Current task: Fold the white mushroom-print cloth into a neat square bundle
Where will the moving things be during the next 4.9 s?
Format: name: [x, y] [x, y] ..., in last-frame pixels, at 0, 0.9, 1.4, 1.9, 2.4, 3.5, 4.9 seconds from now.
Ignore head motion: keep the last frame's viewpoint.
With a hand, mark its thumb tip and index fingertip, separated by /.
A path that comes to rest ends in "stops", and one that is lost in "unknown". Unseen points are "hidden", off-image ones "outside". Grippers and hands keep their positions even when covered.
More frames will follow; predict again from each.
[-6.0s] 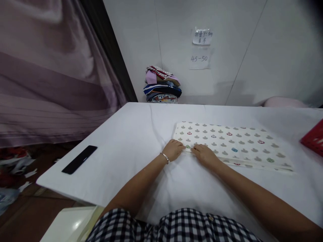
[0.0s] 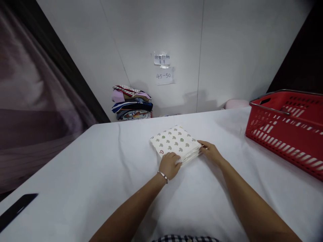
left hand: [181, 163]/[181, 160] [184, 162]/[180, 162] [181, 158]/[181, 161] [184, 160]/[181, 162] [184, 160]/[182, 162] [185, 165]/[183, 164] [159, 163]/[156, 161]
right hand: [201, 148]/[197, 142] [202, 149]/[198, 144] [199, 150]/[195, 146] [200, 149]/[196, 148] [202, 147]/[198, 147] [206, 149]/[202, 146] [198, 160]/[196, 155]

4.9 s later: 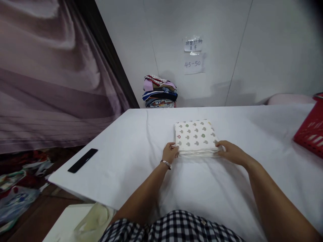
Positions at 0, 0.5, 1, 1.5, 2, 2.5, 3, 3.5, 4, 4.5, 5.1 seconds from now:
left hand: [179, 147]/[176, 144] [179, 153]/[183, 148] [182, 153]/[184, 153] [188, 156]/[187, 153] [194, 147]/[193, 140] [199, 154]/[199, 144] [197, 155]/[200, 145] [197, 156]/[200, 148] stops
right hand: [219, 152]/[217, 147] [208, 151]/[204, 149] [210, 150]/[210, 153] [209, 150]/[207, 152] [211, 152]/[210, 154] [214, 129]/[212, 126] [206, 125]/[205, 119] [207, 122]/[204, 120] [208, 135]/[212, 128] [208, 138]/[209, 130] [201, 135]/[205, 129]

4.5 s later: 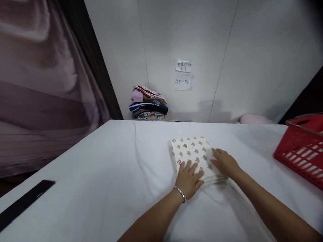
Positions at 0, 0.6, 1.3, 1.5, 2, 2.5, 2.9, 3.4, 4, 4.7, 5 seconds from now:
white mushroom-print cloth: [196, 158] [193, 159] [196, 161] [195, 161] [201, 163] [200, 161] [200, 163] [199, 166] stops
left hand: [203, 182]/[205, 173] [203, 181]/[202, 172] [186, 157]/[181, 149] [182, 157]/[173, 149] [205, 186]/[195, 173] [171, 169]/[176, 162] [171, 166]/[176, 162] [172, 165]/[175, 159] stops
right hand: [209, 159]/[209, 150] [200, 155]/[202, 147] [203, 154]/[202, 148] [210, 161]/[211, 154] [219, 153]/[222, 146] [200, 183]/[193, 173] [191, 175]/[186, 168] [185, 187]/[179, 184] [183, 177]/[175, 171] [176, 179]/[174, 173] [169, 175]/[172, 169]

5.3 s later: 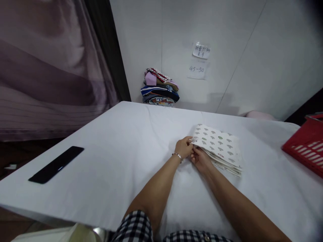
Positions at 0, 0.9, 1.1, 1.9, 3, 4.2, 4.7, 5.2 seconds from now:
white mushroom-print cloth: [217, 147] [216, 154] [214, 155] [215, 156] [213, 154] [210, 150] stops
left hand: [191, 145]/[194, 137] [195, 133]/[193, 132] [195, 130]/[194, 134] [201, 130]/[195, 133] [194, 124]/[190, 132] [185, 132]/[189, 132] [196, 135]/[194, 130] [196, 135]/[186, 131]
right hand: [192, 146]/[193, 147] [198, 170]/[198, 177] [198, 173]/[201, 181] [198, 173]/[197, 177] [195, 173]/[201, 188] [190, 162]/[193, 172] [189, 166]/[189, 171] [236, 159]/[236, 154]

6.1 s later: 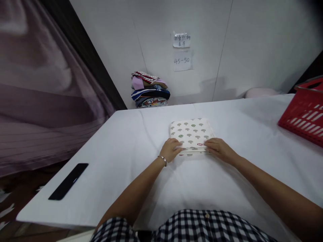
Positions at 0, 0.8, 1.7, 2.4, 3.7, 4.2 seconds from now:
left hand: [183, 148]/[182, 145] [185, 153]/[186, 150] [184, 149]/[186, 148] [201, 149]/[201, 149] [190, 147]/[194, 142] [191, 145]/[192, 140]
right hand: [209, 149]/[204, 146] [217, 148]/[209, 146] [212, 145]/[207, 143] [212, 146]/[207, 144] [207, 144]/[210, 146] [204, 153]/[198, 150]

